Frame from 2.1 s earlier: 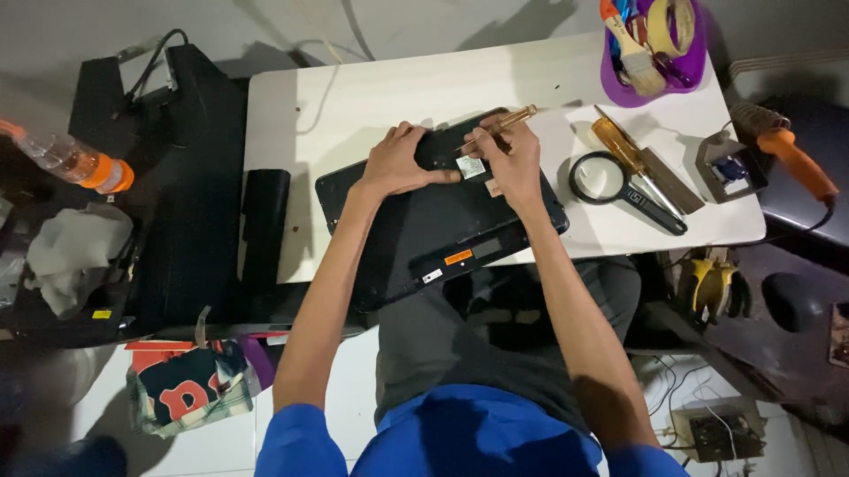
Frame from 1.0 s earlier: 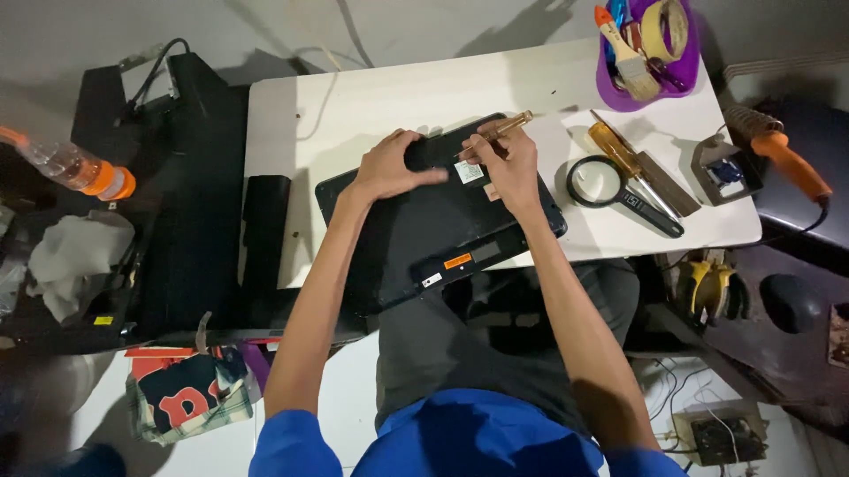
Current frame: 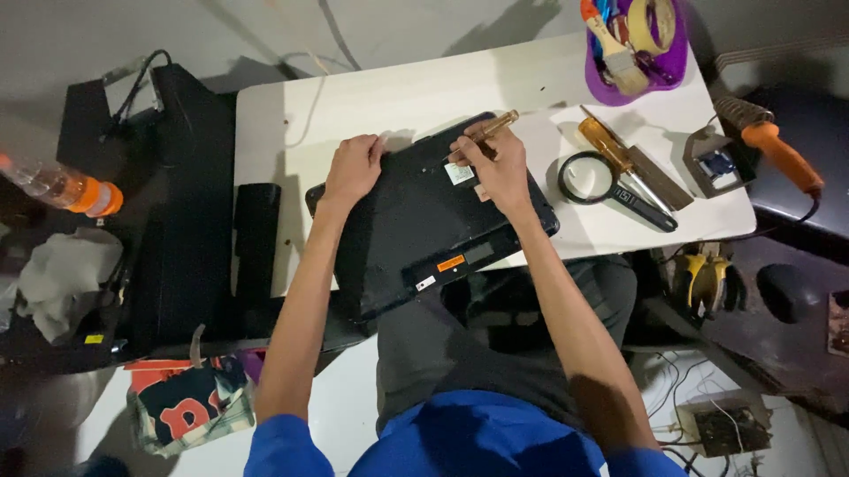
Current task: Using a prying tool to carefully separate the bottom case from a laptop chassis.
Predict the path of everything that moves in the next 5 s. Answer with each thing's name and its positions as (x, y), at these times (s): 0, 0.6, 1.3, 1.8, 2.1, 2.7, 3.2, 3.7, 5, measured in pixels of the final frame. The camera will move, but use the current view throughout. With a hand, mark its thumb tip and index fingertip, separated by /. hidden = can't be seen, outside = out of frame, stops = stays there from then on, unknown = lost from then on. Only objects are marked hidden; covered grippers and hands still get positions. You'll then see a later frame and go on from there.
small amber-handled screwdriver: (480, 135) (485, 136) (472, 143) (466, 149) (463, 154) (461, 154) (463, 155) (464, 151) (464, 146)
left hand: (388, 140)/(383, 161) (431, 170)/(403, 149) (403, 143)/(403, 158) (401, 149)/(402, 152) (405, 151)/(403, 152) stops
right hand: (462, 138)/(464, 132) (464, 141)/(466, 134) (445, 145)/(453, 152) (439, 152)/(447, 150) (433, 163)/(442, 161) (438, 160)/(443, 158) (437, 159)/(442, 158) (434, 160)/(443, 155) (439, 148)/(451, 163)

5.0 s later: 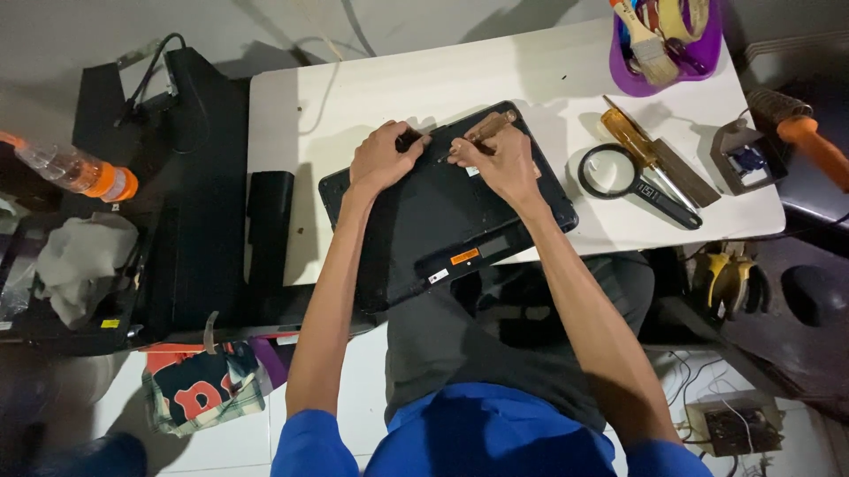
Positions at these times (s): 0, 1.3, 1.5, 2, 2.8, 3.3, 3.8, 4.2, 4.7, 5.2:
small amber-handled screwdriver: (480, 136) (495, 128) stops
left hand: (423, 141)/(415, 144) (432, 160)/(436, 160) (433, 161)/(435, 165) (433, 160)/(435, 167) (432, 157)/(433, 163) (429, 159)/(430, 166) (434, 162)/(430, 167) (433, 161)/(434, 166) (433, 161)/(433, 164) (430, 160)/(424, 152)
right hand: (454, 138)/(467, 154) (463, 128)/(465, 136) (461, 129)/(467, 131) stops

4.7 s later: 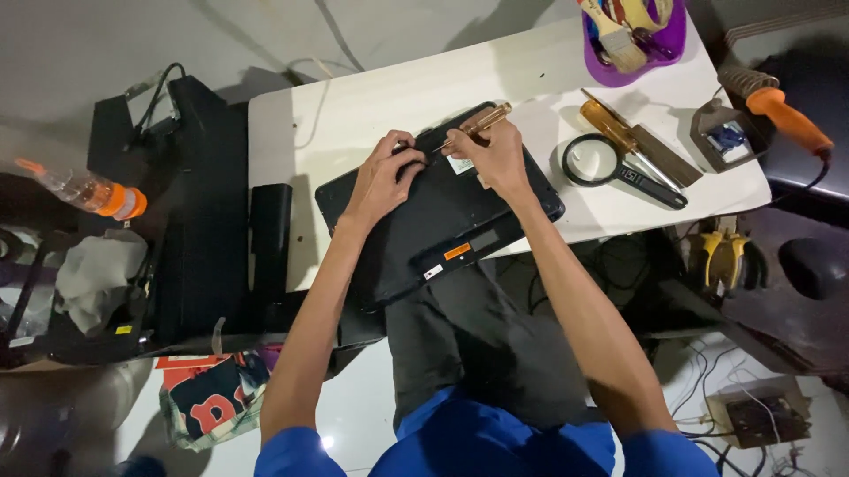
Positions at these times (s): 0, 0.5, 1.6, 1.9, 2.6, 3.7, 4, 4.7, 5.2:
left hand: (421, 162)/(422, 165) (418, 161)/(412, 154) (420, 163)/(424, 165) (415, 160)/(417, 161) (420, 163)/(422, 165) (420, 161)/(422, 164) (418, 162)/(420, 164) (408, 157)/(409, 153) (409, 155)/(412, 150)
right hand: (446, 134)/(457, 132) (447, 132)/(456, 133) (440, 142)/(452, 140) (442, 139)/(453, 138) (443, 138)/(454, 134) (444, 139)/(453, 137) (443, 142)/(451, 145) (436, 146)/(444, 149) (433, 148)/(444, 144)

